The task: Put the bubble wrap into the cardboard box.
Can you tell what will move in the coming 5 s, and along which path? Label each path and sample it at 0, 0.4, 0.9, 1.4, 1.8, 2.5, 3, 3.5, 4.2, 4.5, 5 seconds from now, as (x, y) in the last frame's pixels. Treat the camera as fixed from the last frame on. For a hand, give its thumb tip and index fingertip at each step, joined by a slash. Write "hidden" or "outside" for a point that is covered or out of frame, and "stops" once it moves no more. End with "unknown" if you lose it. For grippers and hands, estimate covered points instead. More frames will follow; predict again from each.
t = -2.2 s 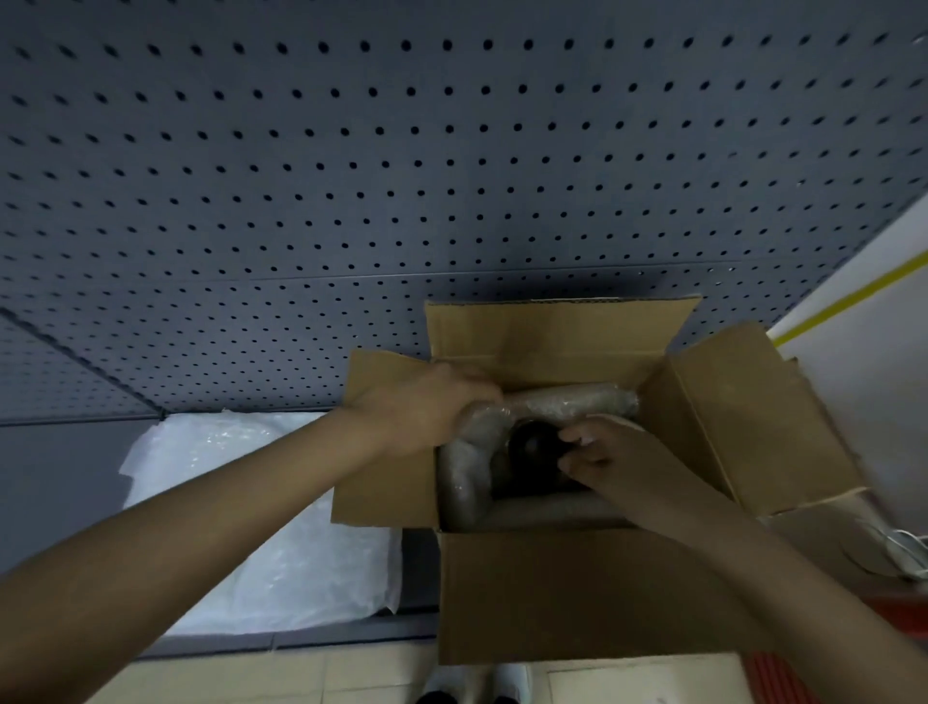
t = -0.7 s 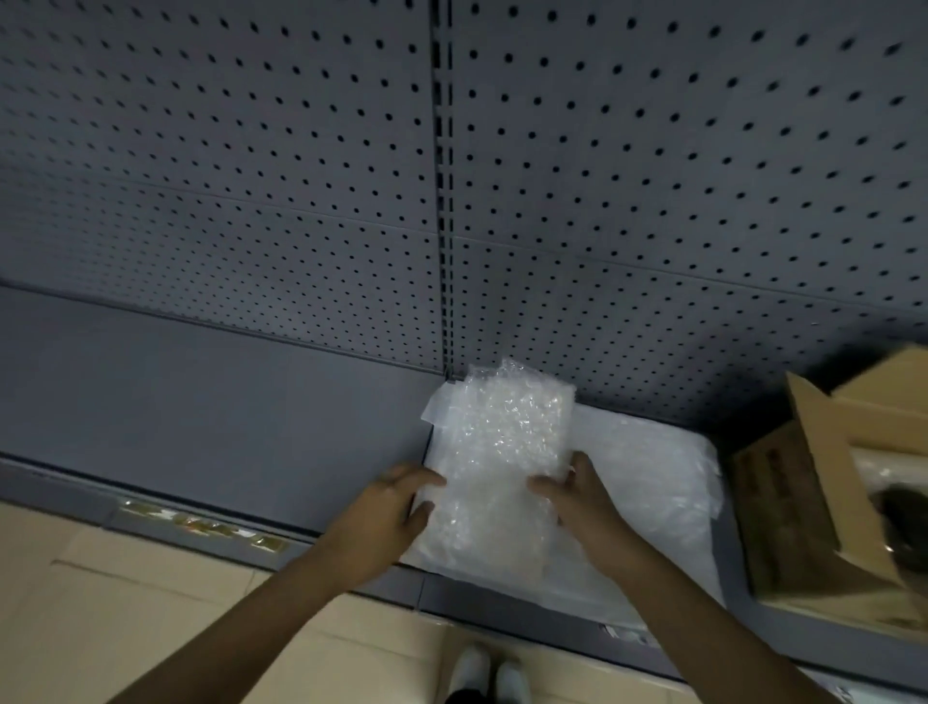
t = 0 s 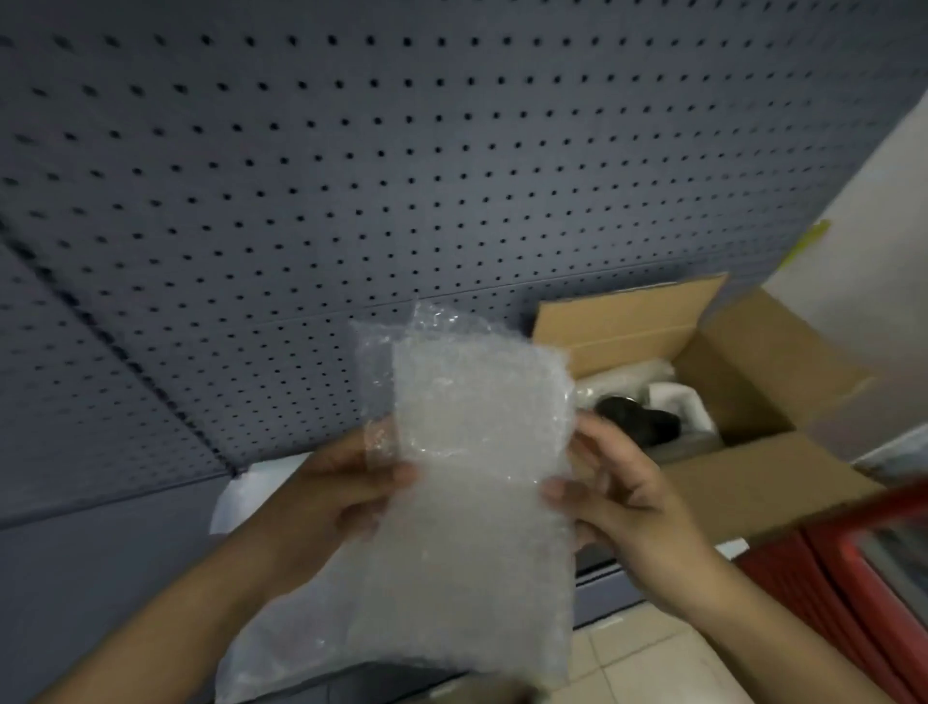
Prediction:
small clear bubble wrap: (467, 494) (678, 462) (703, 394) (692, 399) (674, 437) (686, 436) (657, 441) (663, 446) (657, 443) (659, 440) (676, 433)
brown cardboard box: (682, 428) (682, 428) (682, 428) (682, 428) (636, 453) (614, 441) (614, 445) (607, 449) (602, 449) (598, 448) (614, 451)
left hand: (432, 498)/(422, 473) (671, 422)/(628, 409) (722, 397)/(702, 341) (756, 429)/(737, 441) (778, 461)/(744, 465) (753, 464)/(725, 461) (757, 461)/(722, 461) (755, 467)/(720, 470) (755, 466)/(724, 462) (755, 465)/(720, 465) (773, 458)/(722, 443)
right hand: (542, 490)/(532, 419) (788, 427)/(733, 416) (742, 412)/(697, 363) (729, 397)/(717, 375) (691, 417)/(671, 406) (725, 435)/(692, 430) (678, 419)/(665, 416) (685, 436)/(687, 445) (681, 422)/(669, 429) (693, 424)/(674, 434) (703, 416)/(678, 415)

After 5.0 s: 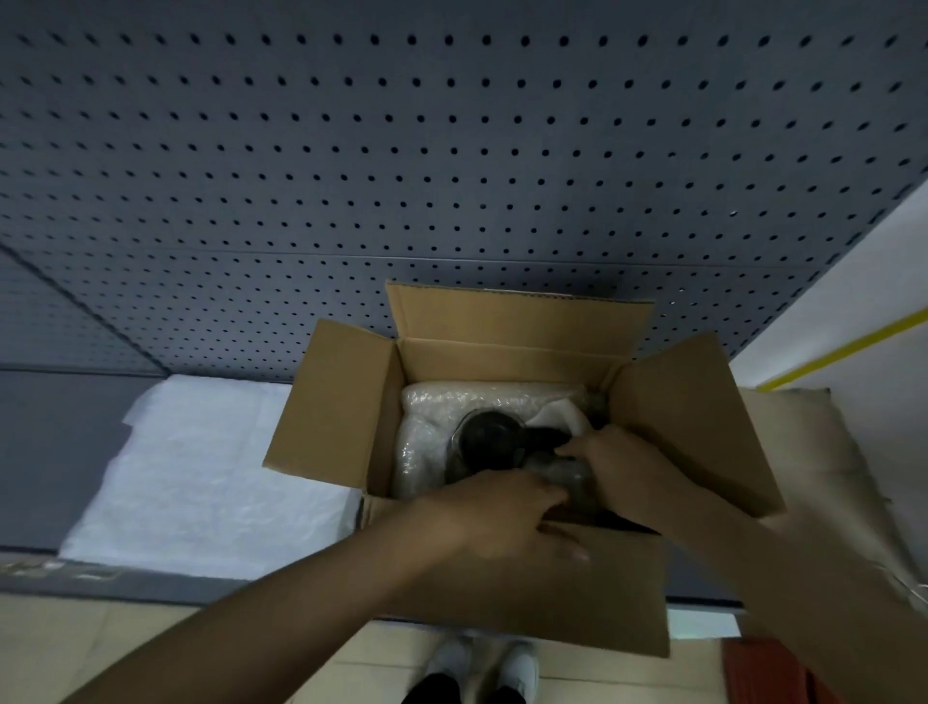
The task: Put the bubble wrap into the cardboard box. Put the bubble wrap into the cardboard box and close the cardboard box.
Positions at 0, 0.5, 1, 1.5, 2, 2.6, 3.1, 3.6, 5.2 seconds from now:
large white bubble wrap sheet: (218, 479) (218, 479) (218, 479) (222, 477) (67, 519) (157, 533) (224, 505) (351, 449) (511, 441)
brown cardboard box: (515, 472) (553, 446) (553, 446) (553, 446) (553, 446) (553, 446) (553, 446) (553, 446) (508, 466)
left hand: (590, 550)/(572, 507) (277, 435)/(307, 407) (53, 503)/(91, 475) (92, 585)/(105, 555) outside (68, 633)/(110, 636) unknown
right hand: (578, 468)/(554, 457) (494, 438)/(482, 417) (174, 535)/(173, 498) (272, 528)/(335, 500) outside/(61, 550) (187, 594)/(190, 595) unknown

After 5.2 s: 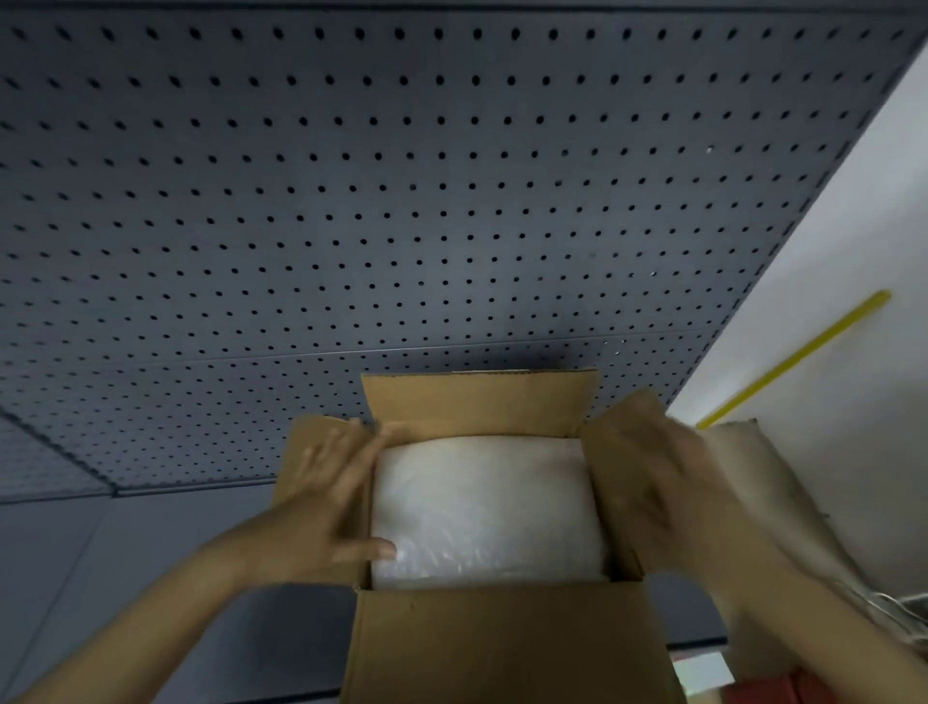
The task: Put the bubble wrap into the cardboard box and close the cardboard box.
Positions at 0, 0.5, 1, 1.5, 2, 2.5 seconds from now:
brown cardboard box: (490, 537) (493, 521) (495, 506) (495, 508) (491, 517) (489, 519)

